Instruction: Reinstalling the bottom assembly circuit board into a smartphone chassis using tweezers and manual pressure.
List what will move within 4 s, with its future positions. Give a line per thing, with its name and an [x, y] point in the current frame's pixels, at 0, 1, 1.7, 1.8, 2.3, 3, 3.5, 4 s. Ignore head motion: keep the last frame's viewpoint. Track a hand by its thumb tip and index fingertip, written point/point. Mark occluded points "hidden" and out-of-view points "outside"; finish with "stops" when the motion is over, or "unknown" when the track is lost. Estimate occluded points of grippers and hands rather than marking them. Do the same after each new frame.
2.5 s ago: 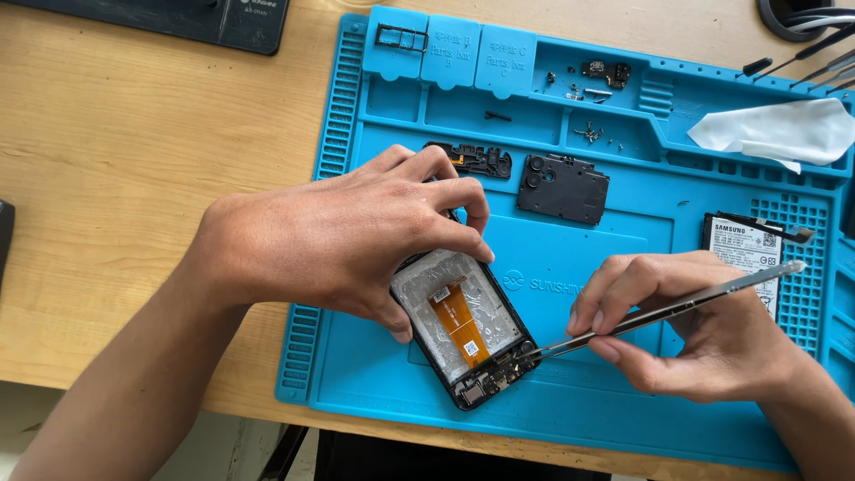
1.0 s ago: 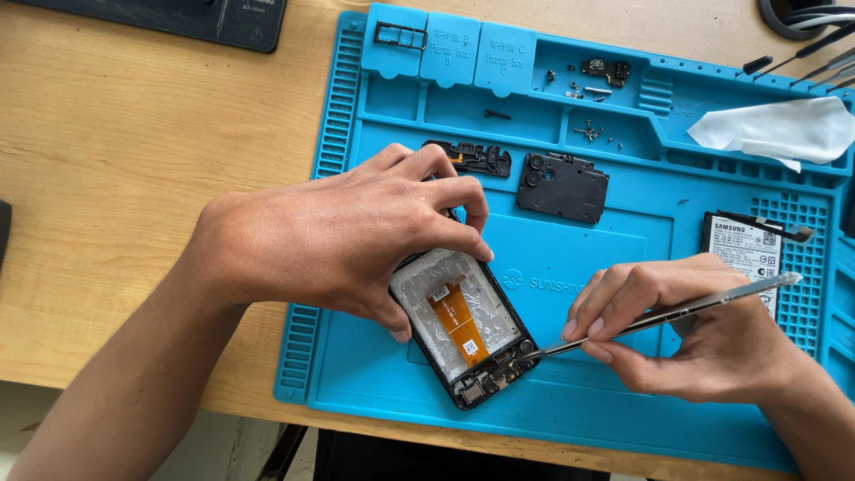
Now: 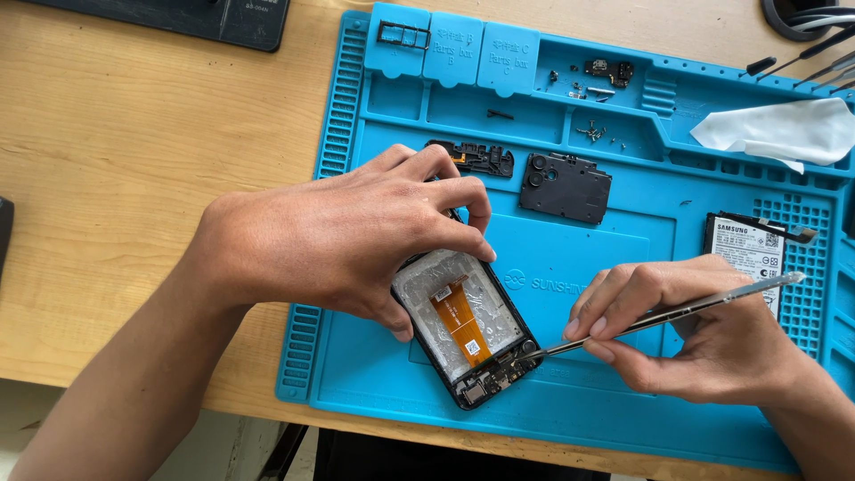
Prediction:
metal tweezers: [663, 317] [663, 317] [667, 315] [667, 315] [667, 315] [700, 284] [769, 231] hidden
left hand: [407, 348]/[486, 273] [409, 355]/[483, 271] [515, 368]/[585, 275] [516, 369]/[587, 272] [509, 363]/[603, 271] [485, 340]/[567, 294] [487, 353]/[501, 323] [529, 354]/[523, 311]
right hand: [587, 356]/[594, 344] [588, 357]/[593, 343] [587, 355]/[596, 345] [586, 354]/[597, 344] [586, 354]/[598, 346] [632, 323]/[635, 306] [770, 226]/[758, 209] outside

